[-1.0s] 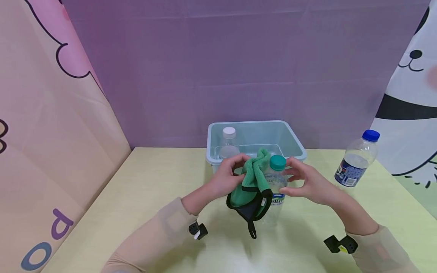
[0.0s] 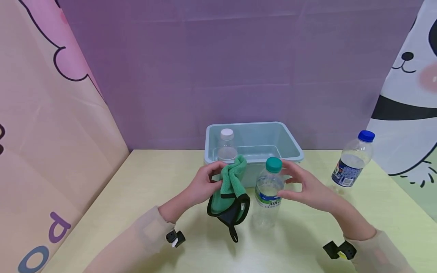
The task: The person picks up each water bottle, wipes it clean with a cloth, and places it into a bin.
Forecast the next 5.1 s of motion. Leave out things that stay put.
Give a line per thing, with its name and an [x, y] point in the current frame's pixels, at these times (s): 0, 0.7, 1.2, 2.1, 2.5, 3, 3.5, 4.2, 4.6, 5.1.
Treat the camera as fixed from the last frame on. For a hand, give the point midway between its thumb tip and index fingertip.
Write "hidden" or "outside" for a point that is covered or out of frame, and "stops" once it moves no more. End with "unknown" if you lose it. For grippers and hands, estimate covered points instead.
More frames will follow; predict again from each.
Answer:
green cloth with black trim: [229, 194] [230, 195] [231, 194] [248, 191] [242, 211] [247, 196] [253, 187] [241, 211] [248, 187] [251, 188]
clear bottle with green cap: [268, 193] [268, 192] [269, 193] [274, 191] [271, 192] [272, 192] [276, 190] [271, 193] [273, 192] [276, 191]
left hand: [224, 175] [224, 176] [226, 175] [245, 173] [242, 191] [244, 178] [249, 167] [243, 191] [247, 170] [247, 170]

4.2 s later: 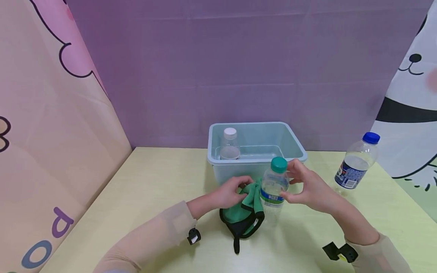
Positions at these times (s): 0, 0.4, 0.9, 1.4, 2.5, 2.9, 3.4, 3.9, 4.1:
green cloth with black trim: [243, 211] [250, 187] [254, 188] [245, 207] [252, 191] [246, 209] [250, 196] [249, 188] [244, 190]
left hand: [245, 190] [249, 169] [250, 169] [246, 187] [248, 172] [246, 189] [246, 178] [243, 170] [239, 172]

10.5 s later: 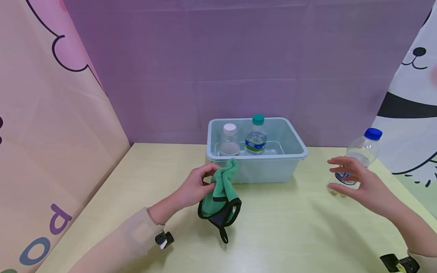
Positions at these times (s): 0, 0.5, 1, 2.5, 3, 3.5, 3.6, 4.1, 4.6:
green cloth with black trim: [220, 197] [233, 197] [242, 199] [235, 201] [220, 202] [209, 201] [208, 200] [207, 193] [223, 180]
clear Pepsi bottle with blue cap: [356, 160] [356, 160] [356, 160] [335, 170] [306, 180] [277, 187] [274, 187] [265, 188] [265, 188]
left hand: [217, 177] [230, 177] [237, 179] [231, 181] [217, 181] [206, 181] [204, 180] [202, 174] [218, 162]
right hand: [320, 171] [345, 173] [369, 149] [338, 150] [305, 159] [274, 169] [270, 169] [260, 171] [260, 172]

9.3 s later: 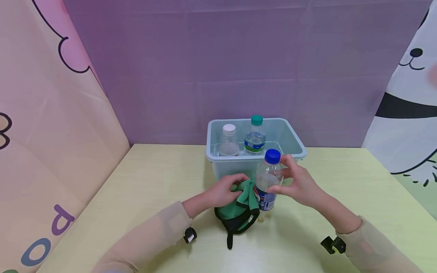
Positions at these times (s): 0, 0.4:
green cloth with black trim: [239, 207] [246, 188]
left hand: [241, 186] [243, 169]

